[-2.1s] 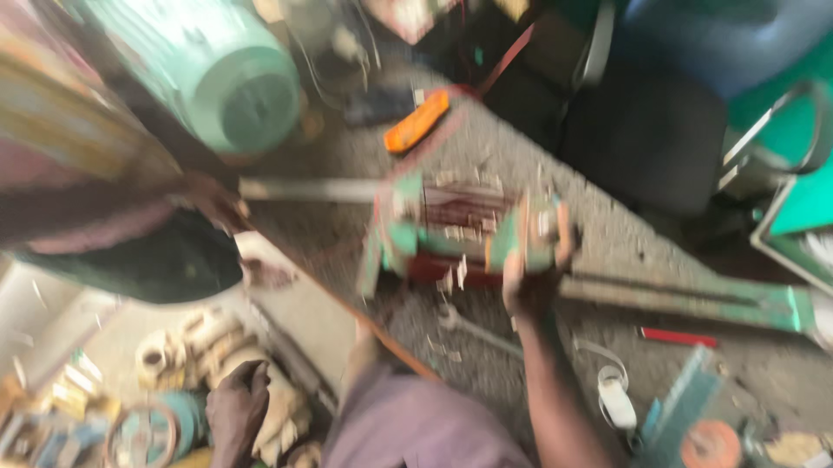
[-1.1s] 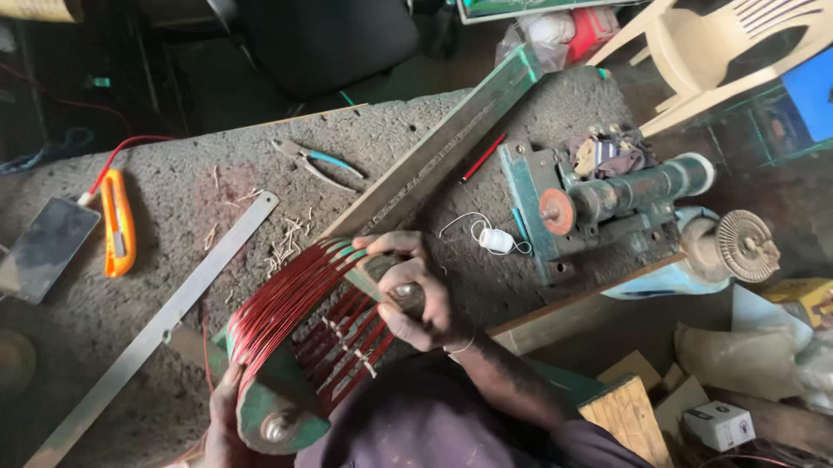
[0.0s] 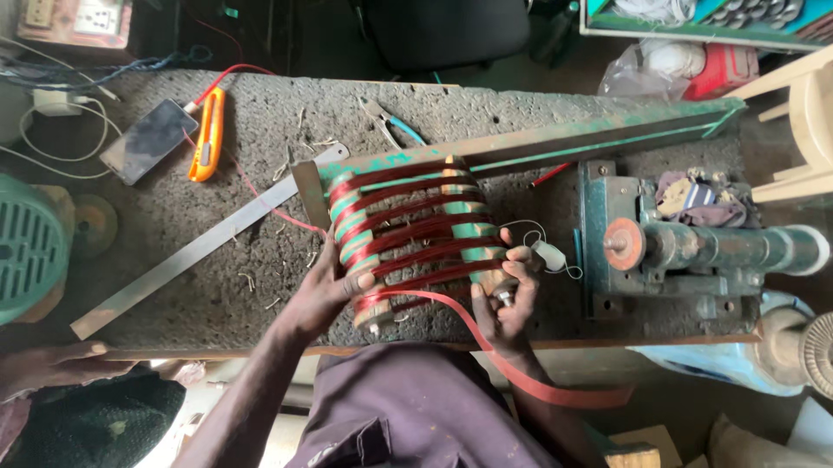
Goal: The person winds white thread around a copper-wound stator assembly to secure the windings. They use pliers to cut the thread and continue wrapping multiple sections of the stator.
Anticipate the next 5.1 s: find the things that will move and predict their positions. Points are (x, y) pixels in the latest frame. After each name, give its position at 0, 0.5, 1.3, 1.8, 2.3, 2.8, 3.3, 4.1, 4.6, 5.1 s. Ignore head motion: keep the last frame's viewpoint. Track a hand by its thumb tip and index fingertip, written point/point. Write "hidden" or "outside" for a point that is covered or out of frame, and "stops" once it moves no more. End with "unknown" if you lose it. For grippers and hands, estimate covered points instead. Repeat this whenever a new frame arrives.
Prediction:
copper-wound coil former on long green metal bar: (414, 234) (411, 246) (415, 264) stops
spool of white thread: (549, 256) (549, 256) (542, 261) (539, 263) (538, 263) (540, 275) (543, 272) (539, 254) (532, 232) (528, 235)
left hand: (371, 280)/(351, 212) (377, 297)/(349, 213) (397, 379)/(413, 324) (241, 275)/(240, 256) (385, 248)/(393, 242) (440, 191)/(459, 184) (622, 140)/(635, 137) (460, 162)/(448, 162) (447, 169)/(450, 165) (434, 174)/(427, 163)
right hand: (474, 286)/(505, 264) (463, 295)/(495, 280) (532, 236)/(523, 226) (561, 226)/(561, 215) (551, 205)/(551, 205) (568, 184)/(566, 179) (597, 158)/(601, 158) (477, 172)/(483, 168) (458, 192)/(476, 165) (473, 185)/(475, 184)

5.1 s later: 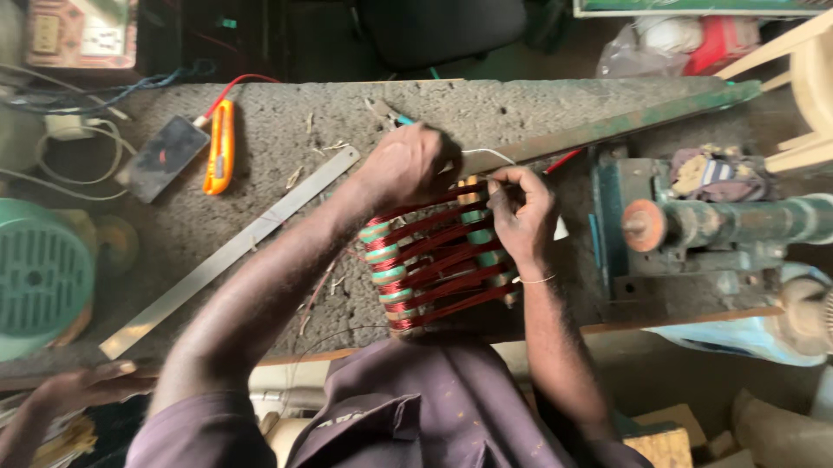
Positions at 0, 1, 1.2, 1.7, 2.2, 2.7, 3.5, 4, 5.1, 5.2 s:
spool of white thread: (560, 229) hidden hidden (557, 234) (556, 235) (555, 238) (542, 248) (533, 255) (540, 244) (540, 244)
left hand: (453, 174)/(444, 165) (441, 193)/(431, 185) (444, 184)/(433, 190) (439, 202)/(428, 193) (426, 205)/(413, 192) (442, 204)/(415, 173) (432, 176)/(420, 174) (507, 136)/(494, 111) (479, 298)/(469, 295) (482, 304)/(489, 285)
right hand: (493, 182)/(495, 181) (481, 204)/(452, 215) (463, 204)/(453, 209) (450, 187)/(450, 177) (453, 175)/(455, 171) (474, 181)/(476, 178) (480, 179)/(483, 172) (545, 203)/(532, 201) (507, 315)/(513, 309) (494, 316)/(500, 309)

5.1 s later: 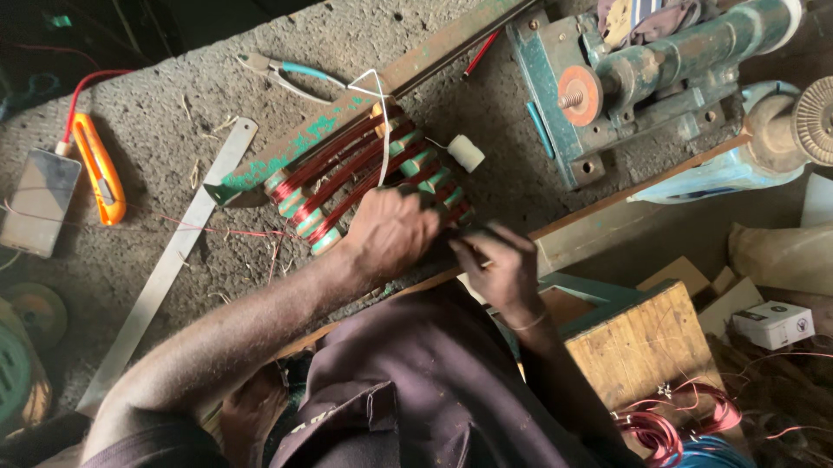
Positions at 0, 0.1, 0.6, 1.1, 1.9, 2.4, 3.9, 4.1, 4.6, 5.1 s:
left hand: (426, 229)/(417, 229) (431, 235)/(433, 213) (423, 237)/(406, 221) (409, 263)/(424, 229) (395, 233)/(382, 237) (428, 247)/(427, 241) (422, 256)/(416, 256) (426, 249)/(425, 243) (416, 249)/(411, 243) (409, 259)/(411, 236)
right hand: (455, 239)/(459, 232) (443, 244)/(446, 235) (431, 245)/(434, 237) (419, 211)/(431, 208) (439, 248)/(440, 248) (438, 240)/(442, 228) (437, 232)/(449, 231) (448, 261)/(441, 255) (431, 243)/(426, 231) (432, 247)/(429, 236)

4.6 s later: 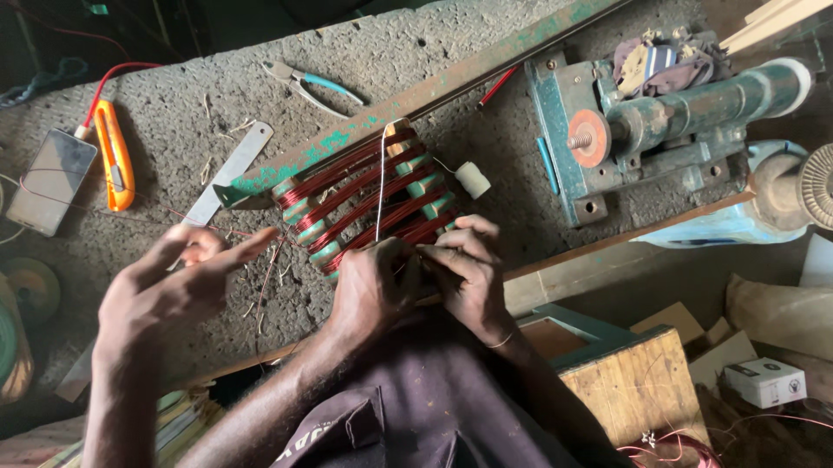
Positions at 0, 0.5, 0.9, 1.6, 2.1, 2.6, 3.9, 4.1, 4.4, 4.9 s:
blue-handled pliers: (310, 86) (310, 86) (310, 86) (310, 86) (281, 96) hidden (492, 262) (490, 263) (491, 274) (554, 171)
left hand: (413, 262)/(408, 257) (405, 272)/(409, 250) (407, 276)/(408, 252) (412, 286)/(401, 258) (400, 261)/(398, 247) (375, 216)/(379, 193) (451, 250)/(455, 235) (452, 255)/(457, 235) (447, 243)/(452, 227) (472, 215)/(479, 169)
right hand: (428, 258)/(423, 246) (428, 262)/(426, 251) (438, 256)/(435, 259) (323, 110)/(340, 92) (293, 114)/(290, 88) (478, 36)/outside (501, 277)/(502, 261) (504, 280)/(501, 264) (486, 294)/(513, 292) (504, 225)/(530, 200)

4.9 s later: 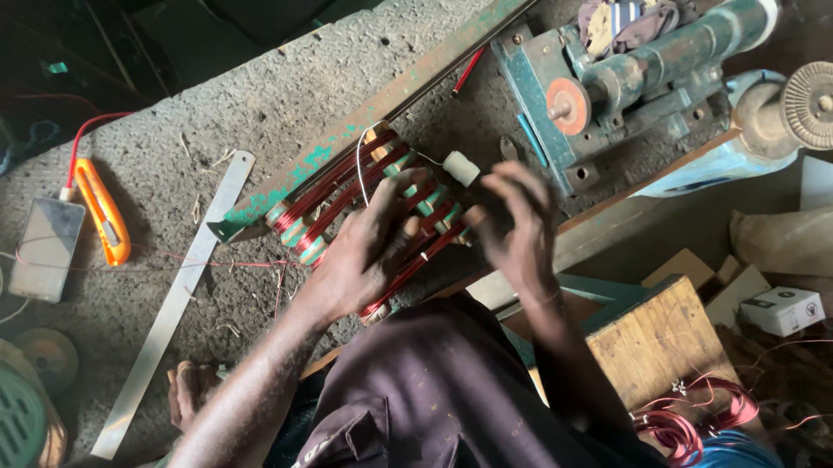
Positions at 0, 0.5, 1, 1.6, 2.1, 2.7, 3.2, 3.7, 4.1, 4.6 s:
blue-handled pliers: (510, 153) (521, 186) stops
left hand: (422, 220)/(424, 171) (396, 237)/(397, 233) (411, 246)/(401, 244) (404, 251)/(412, 244) (392, 268)/(400, 234) (413, 262)/(420, 249) (407, 239)/(388, 232) (414, 254)/(411, 251) (410, 259)/(402, 257) (407, 261)/(398, 262)
right hand: (468, 218)/(489, 189) (462, 212)/(464, 198) (436, 251)/(414, 255) (428, 263)/(413, 264) (397, 226)/(407, 222) (431, 250)/(408, 268) (420, 247)/(422, 243) (438, 247)/(429, 246) (409, 244)/(407, 235) (406, 258)/(403, 244)

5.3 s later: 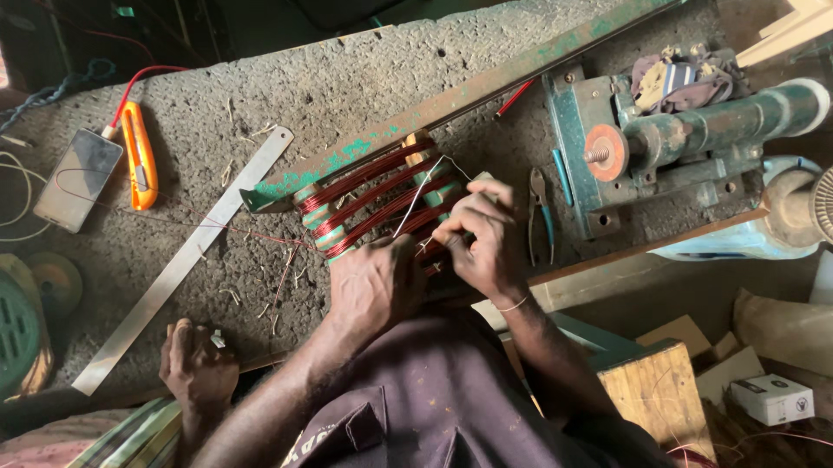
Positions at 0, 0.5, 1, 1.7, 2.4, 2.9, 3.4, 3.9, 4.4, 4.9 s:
blue-handled pliers: (539, 212) (539, 212) (539, 212) (539, 212) (539, 204) (547, 242) (466, 256) (464, 270) (544, 185) (546, 206)
left hand: (417, 261)/(406, 258) (433, 250)/(429, 249) (423, 249)/(412, 248) (420, 258)/(411, 250) (415, 253)/(406, 253) (400, 246)/(408, 228) (393, 232)/(399, 215) (406, 230)/(401, 227) (426, 211)/(419, 196) (421, 207)/(423, 194)
right hand: (433, 233)/(443, 233) (447, 246)/(447, 243) (431, 247)/(425, 239) (435, 239)/(440, 241) (536, 245)/(539, 219) (527, 289)/(528, 271) (506, 291)/(486, 254) (458, 289)/(480, 280) (512, 215)/(530, 193) (462, 211)/(469, 210)

